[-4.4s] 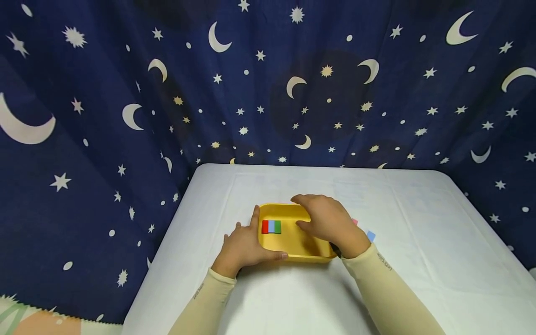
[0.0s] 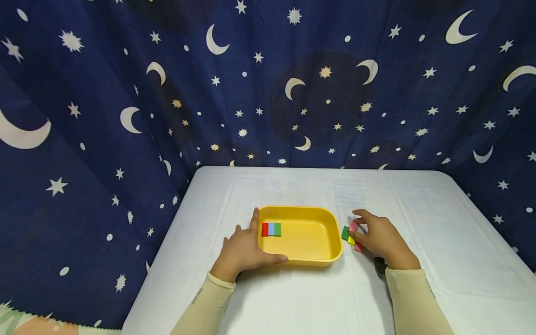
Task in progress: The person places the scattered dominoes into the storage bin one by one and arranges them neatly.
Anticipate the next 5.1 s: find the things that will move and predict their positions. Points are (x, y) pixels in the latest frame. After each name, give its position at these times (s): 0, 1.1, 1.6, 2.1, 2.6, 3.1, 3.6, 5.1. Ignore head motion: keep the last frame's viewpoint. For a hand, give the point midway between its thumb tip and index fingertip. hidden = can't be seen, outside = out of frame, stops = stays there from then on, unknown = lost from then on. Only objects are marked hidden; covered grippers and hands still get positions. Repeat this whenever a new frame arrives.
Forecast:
pink domino: (353, 227) (354, 225) (354, 224) (353, 221) (352, 218) (352, 216) (352, 214) (346, 210)
right hand: (360, 223) (360, 222) (361, 220) (361, 218) (361, 215) (361, 214) (361, 213) (355, 210)

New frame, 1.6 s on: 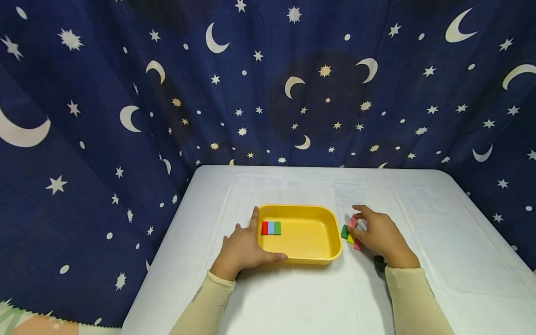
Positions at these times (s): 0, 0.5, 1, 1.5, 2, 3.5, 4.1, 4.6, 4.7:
pink domino: (353, 222) (353, 220) (352, 217) (352, 215) (352, 212) (345, 209) (343, 208) stops
right hand: (360, 218) (361, 217) (360, 214) (361, 212) (361, 212) (354, 209) stops

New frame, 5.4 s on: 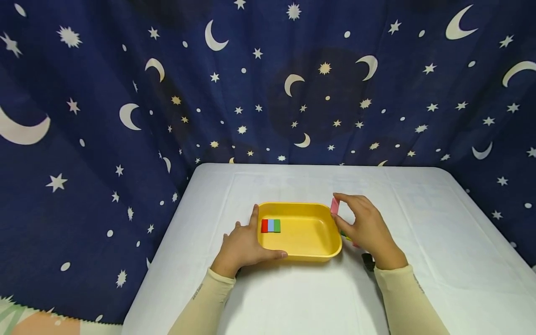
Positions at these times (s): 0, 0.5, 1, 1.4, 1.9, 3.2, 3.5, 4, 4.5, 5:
pink domino: (334, 206) (328, 206) (322, 206) (315, 204) (308, 203) (288, 202) (281, 204) (272, 212) (272, 219) (278, 222)
right hand: (343, 207) (336, 207) (329, 206) (322, 205) (313, 203) (294, 202) (287, 204) (278, 212) (277, 219) (284, 222)

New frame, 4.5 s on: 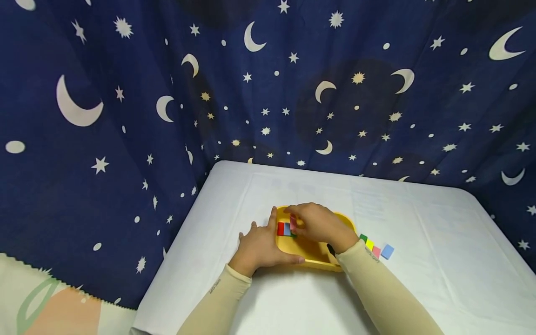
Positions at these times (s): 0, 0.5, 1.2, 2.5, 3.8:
pink domino: (293, 222) (298, 226) (301, 227) stops
right hand: (297, 223) (303, 227) (307, 228) (304, 229) (310, 222)

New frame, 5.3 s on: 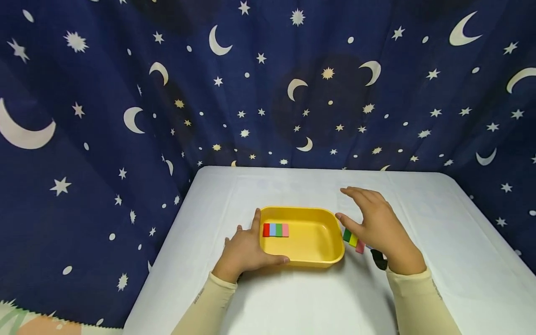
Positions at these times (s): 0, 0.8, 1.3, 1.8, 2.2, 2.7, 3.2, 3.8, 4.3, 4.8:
right hand: (350, 204) (360, 210) (355, 220) (355, 222) (355, 224) stops

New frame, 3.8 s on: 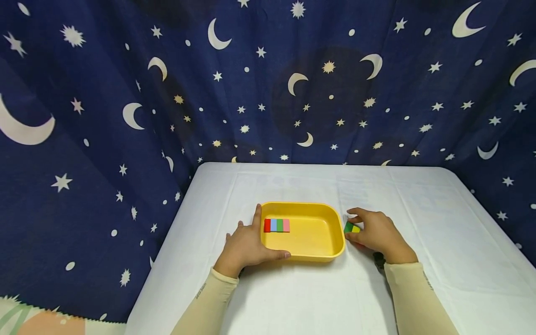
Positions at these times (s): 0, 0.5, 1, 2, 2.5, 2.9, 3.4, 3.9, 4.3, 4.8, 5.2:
green domino: (348, 227) (348, 227) (349, 227) (349, 223) (350, 221) (351, 219) (349, 213) (346, 211) (343, 209) (339, 207) (334, 206)
right hand: (355, 224) (356, 224) (356, 223) (356, 220) (357, 218) (358, 215) (357, 209) (355, 206) (351, 204) (347, 203) (342, 201)

